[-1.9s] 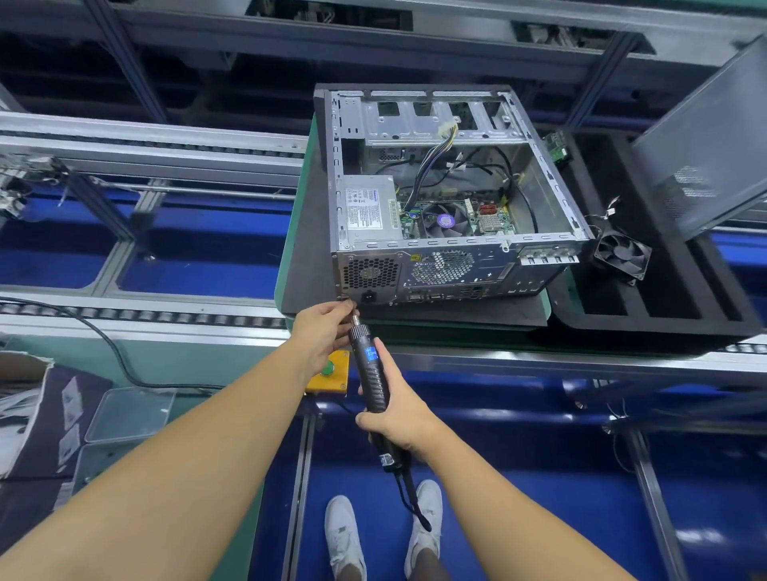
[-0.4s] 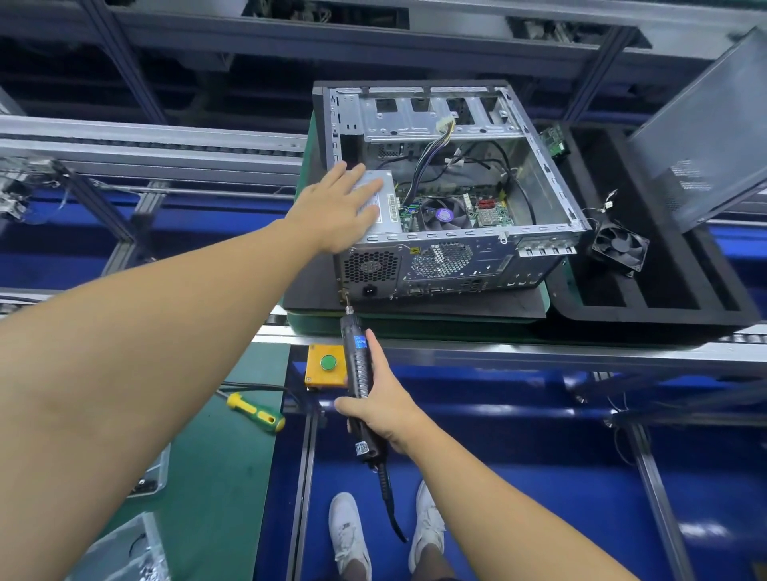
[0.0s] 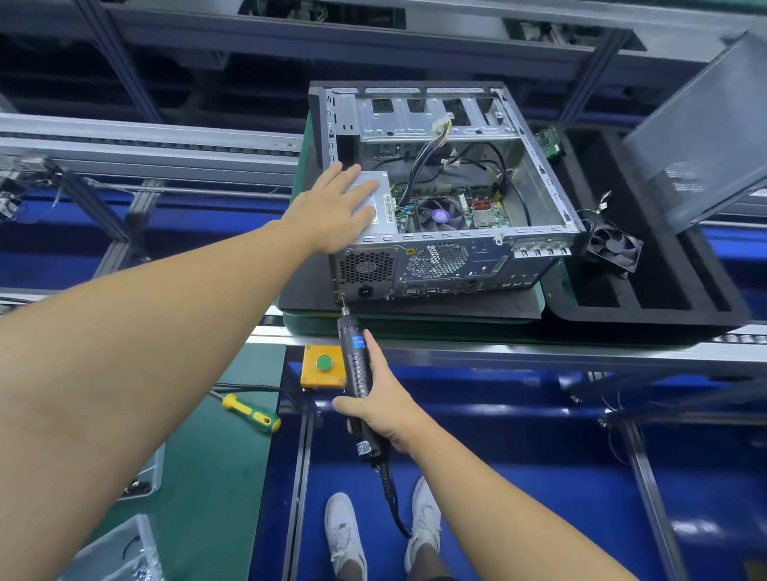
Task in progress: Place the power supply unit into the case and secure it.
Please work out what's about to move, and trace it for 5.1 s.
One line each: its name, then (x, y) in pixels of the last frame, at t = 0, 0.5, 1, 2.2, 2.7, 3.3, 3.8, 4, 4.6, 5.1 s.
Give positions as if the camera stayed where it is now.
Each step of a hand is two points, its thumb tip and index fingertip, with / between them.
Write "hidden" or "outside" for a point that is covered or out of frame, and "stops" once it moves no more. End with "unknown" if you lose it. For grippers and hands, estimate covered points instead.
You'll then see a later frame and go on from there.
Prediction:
black corded electric screwdriver: (358, 379) (356, 379) (398, 379) (457, 315) (526, 200) (527, 177) (485, 148) (479, 144) (547, 95) (614, 95)
open metal computer case: (439, 194) (439, 194) (439, 194) (439, 194) (435, 187) (413, 185) (405, 184) (405, 182) (394, 182) (394, 182)
left hand: (367, 206)/(372, 179) (367, 207)/(372, 179) (301, 232)/(303, 214) (350, 308)/(337, 310) (450, 197)/(454, 222) (415, 202)/(398, 227) (396, 202)/(372, 221) (412, 170)/(396, 198) (534, 95)/(519, 129) (577, 97)/(559, 130)
right hand: (332, 404)/(363, 329) (332, 406)/(355, 332) (375, 401)/(387, 329) (425, 351)/(409, 278) (460, 237)/(457, 206) (476, 194)/(478, 190) (460, 174)/(463, 160) (454, 173)/(457, 167) (510, 123)/(504, 124) (563, 122)/(542, 128)

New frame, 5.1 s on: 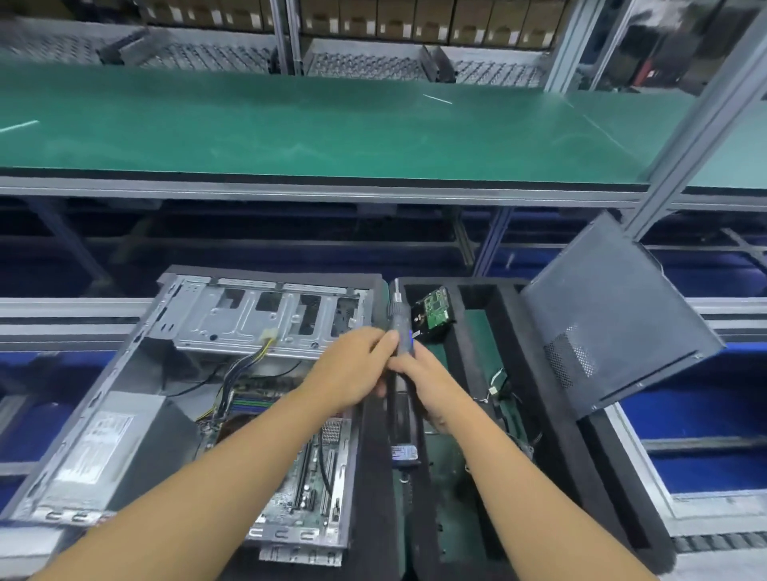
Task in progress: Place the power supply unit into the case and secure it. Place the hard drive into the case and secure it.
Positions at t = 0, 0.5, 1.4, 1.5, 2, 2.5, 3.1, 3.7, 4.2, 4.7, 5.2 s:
black corded electric screwdriver: (401, 374) (383, 423) (376, 429) (381, 432) (381, 432) (381, 432) (381, 432) hidden hidden hidden hidden
hard drive with green circuit board: (431, 313) (431, 313) (431, 313) (431, 313) (429, 312) (428, 316) (439, 302) (295, 310) (271, 404) (292, 406) (291, 400)
left hand: (397, 333)/(391, 359) (369, 374)/(387, 359) (372, 349)/(379, 337) (380, 349)/(386, 347) (423, 348)/(416, 354) (411, 333)/(408, 336) (426, 281)/(395, 260) (270, 289)/(268, 300) (262, 348)/(262, 357) (288, 377)/(271, 342) (230, 367)/(205, 329)
right hand: (384, 362)/(374, 356) (375, 413)/(387, 417) (377, 396)/(389, 407) (395, 381)/(401, 391) (438, 316)/(457, 316) (440, 311)/(446, 307) (458, 258)/(450, 258) (321, 318)/(328, 309) (255, 427)/(259, 432) (284, 422)/(297, 418) (287, 418)/(297, 413)

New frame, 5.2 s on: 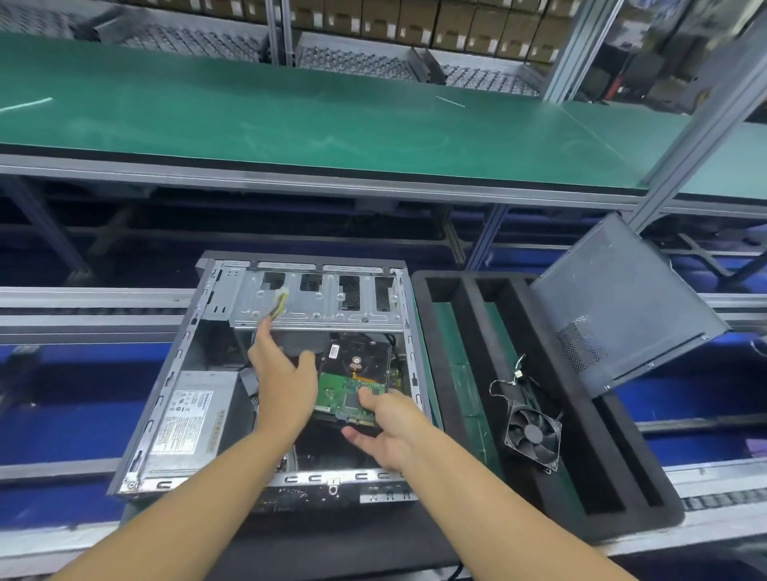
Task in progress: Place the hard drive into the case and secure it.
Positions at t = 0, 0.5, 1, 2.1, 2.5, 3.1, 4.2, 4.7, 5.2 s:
hard drive with green circuit board: (354, 381) (359, 373) (367, 363) (366, 358) (369, 342) (371, 341) (360, 339) stops
left hand: (302, 349)/(276, 313) (334, 359)/(338, 361) (351, 357)/(341, 345) (342, 346)/(373, 346) (337, 339)/(356, 334) (342, 369)/(351, 359) (466, 374)/(468, 382) (454, 396)/(462, 405) (473, 374)/(483, 386)
right hand: (355, 396)/(360, 393) (364, 380)/(367, 372) (369, 376)/(376, 373) (368, 365)/(386, 352) (367, 349)/(399, 338) (358, 358)/(395, 346) (471, 424)/(464, 426) (483, 463)/(479, 470) (477, 456)/(470, 459)

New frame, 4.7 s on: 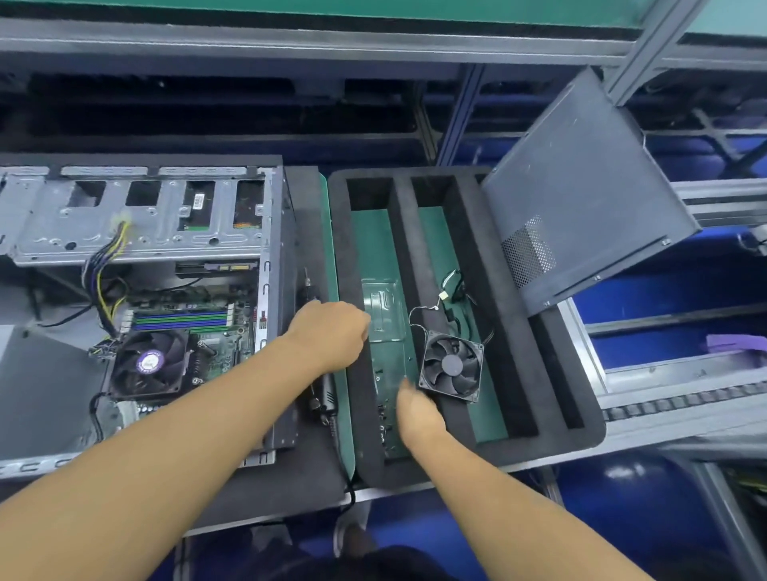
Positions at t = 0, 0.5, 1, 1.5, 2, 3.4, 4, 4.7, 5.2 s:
black corded electric screwdriver: (322, 381) (322, 381) (322, 381) (322, 381) (318, 359) (213, 163) outside outside (117, 199)
left hand: (346, 328)/(360, 337) (356, 305)/(372, 318) (328, 301)/(330, 292) (264, 297)/(267, 290) (226, 288)/(234, 277) (186, 244)/(196, 235) (141, 261)/(146, 259) (160, 283)/(182, 264) (168, 284)/(169, 271)
right hand: (397, 392)/(394, 398) (388, 386)/(382, 388) (333, 294)/(352, 286) (302, 304)/(306, 292) (355, 374)/(309, 349) (208, 167)/(220, 137) outside (33, 168)/(47, 140) (160, 185)/(151, 160)

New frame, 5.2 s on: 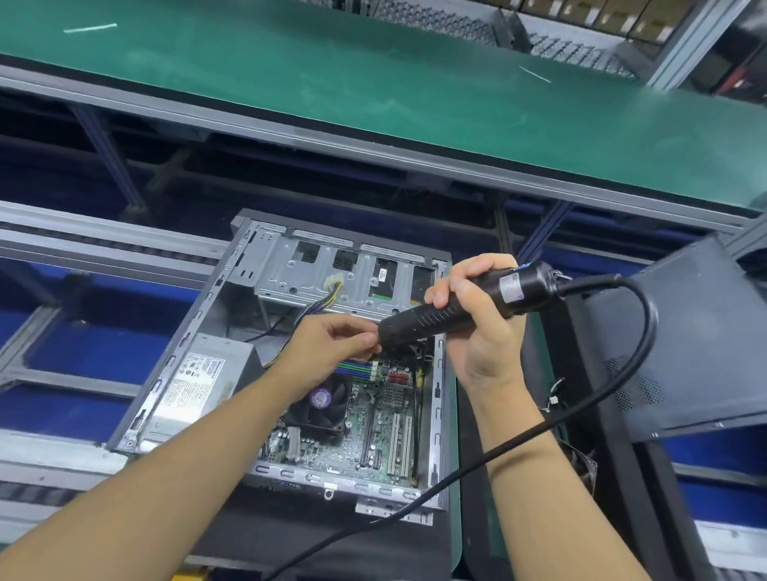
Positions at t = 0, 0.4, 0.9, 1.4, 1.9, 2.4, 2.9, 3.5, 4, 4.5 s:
black corded electric screwdriver: (467, 302) (486, 301) (474, 298) (473, 304) (454, 313) (482, 331) (482, 328) (395, 327) (344, 361) (375, 424)
left hand: (373, 340)/(377, 331) (356, 331)/(362, 332) (371, 341)/(372, 334) (368, 347)/(372, 341) (366, 371)/(371, 367) (387, 392)/(392, 387) (370, 378)/(378, 372) (332, 374)/(332, 355) (315, 400)/(324, 362) (281, 504)/(293, 521)
right hand: (447, 285)/(464, 273) (466, 282)/(486, 270) (459, 279)/(475, 270) (457, 284)/(473, 274) (426, 298)/(439, 286) (451, 308)/(464, 297) (454, 301)/(469, 292) (385, 289)/(397, 278) (354, 311)/(361, 303) (371, 349)/(380, 346)

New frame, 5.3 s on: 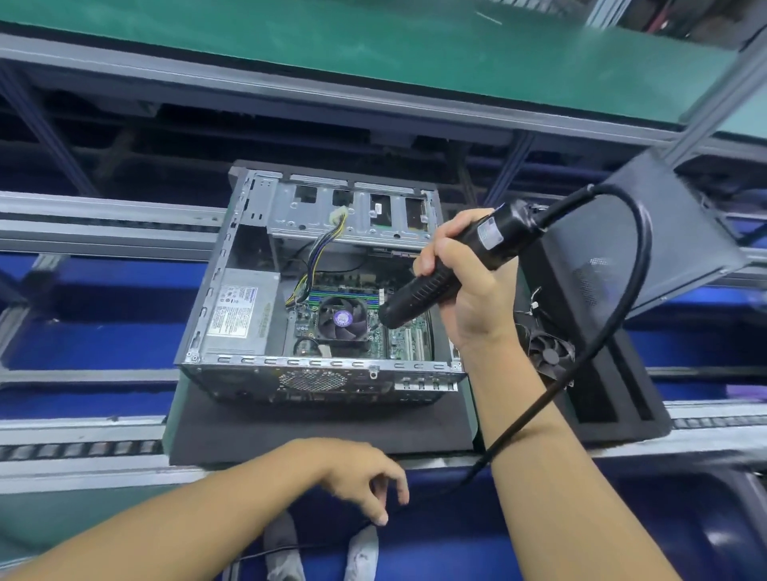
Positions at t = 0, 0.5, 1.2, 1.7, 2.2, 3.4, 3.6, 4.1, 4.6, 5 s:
black corded electric screwdriver: (455, 266) (467, 295) (489, 242) (471, 177) (463, 131) (418, 110) (412, 116) (411, 115) (394, 115) (394, 117)
left hand: (389, 519)/(404, 497) (393, 536)/(388, 538) (393, 378)/(399, 395) (377, 328)/(366, 333) (372, 318)/(359, 322) (360, 198)/(369, 196) (369, 207)/(374, 203) (369, 240)/(365, 255) (380, 228)/(371, 252) (385, 233)/(386, 234)
right hand: (431, 242)/(448, 229) (434, 274)/(453, 264) (454, 221)/(477, 207) (445, 153)/(461, 134) (445, 108)/(460, 92) (398, 93)/(404, 79) (392, 101)/(397, 86) (390, 102)/(394, 86) (369, 103)/(375, 98) (372, 104)/(376, 97)

